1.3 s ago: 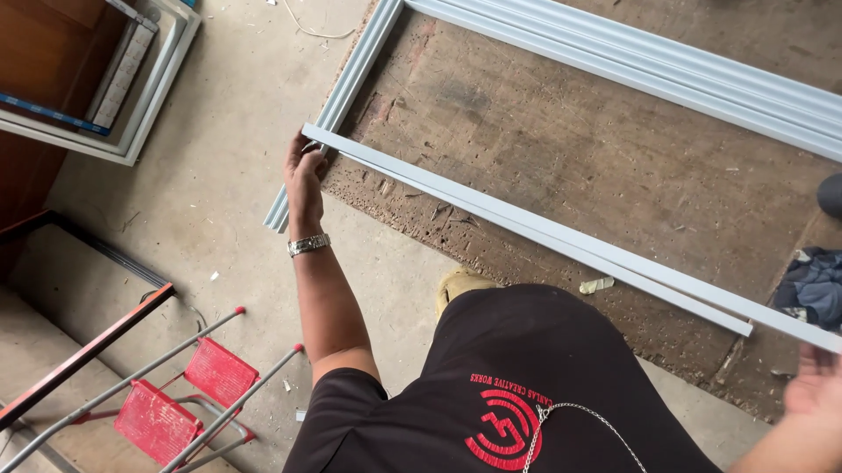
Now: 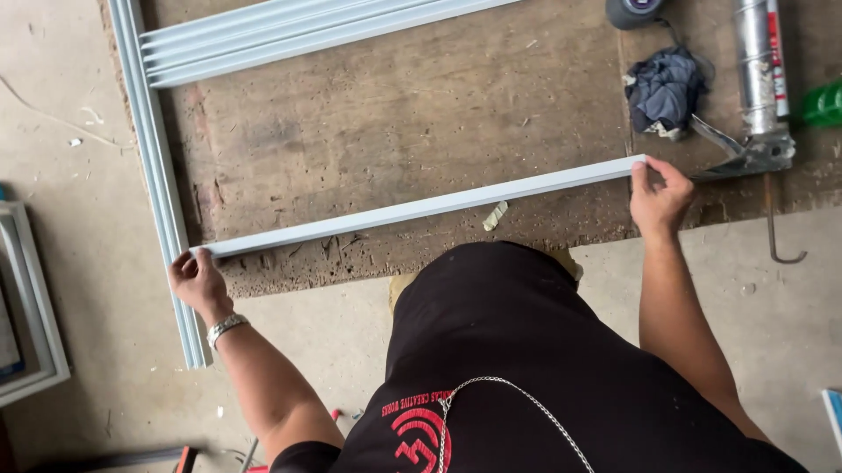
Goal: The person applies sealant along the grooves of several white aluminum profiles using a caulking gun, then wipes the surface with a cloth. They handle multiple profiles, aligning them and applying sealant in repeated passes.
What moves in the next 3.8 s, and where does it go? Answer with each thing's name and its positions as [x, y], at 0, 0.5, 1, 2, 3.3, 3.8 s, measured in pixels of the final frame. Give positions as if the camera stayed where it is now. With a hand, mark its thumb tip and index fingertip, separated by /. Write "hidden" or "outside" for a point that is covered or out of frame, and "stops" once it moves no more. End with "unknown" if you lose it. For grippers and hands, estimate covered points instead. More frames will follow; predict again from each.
left hand: [204, 246]/[191, 249] [210, 240]/[198, 246] [211, 241]/[198, 247] [210, 245]/[190, 245] [460, 215]/[464, 201] [461, 214]/[464, 201]
right hand: [637, 163]/[643, 157] [637, 165]/[642, 158] [633, 164]/[643, 156] [630, 167]/[642, 155] [646, 161]/[660, 148] [625, 185]/[630, 172]

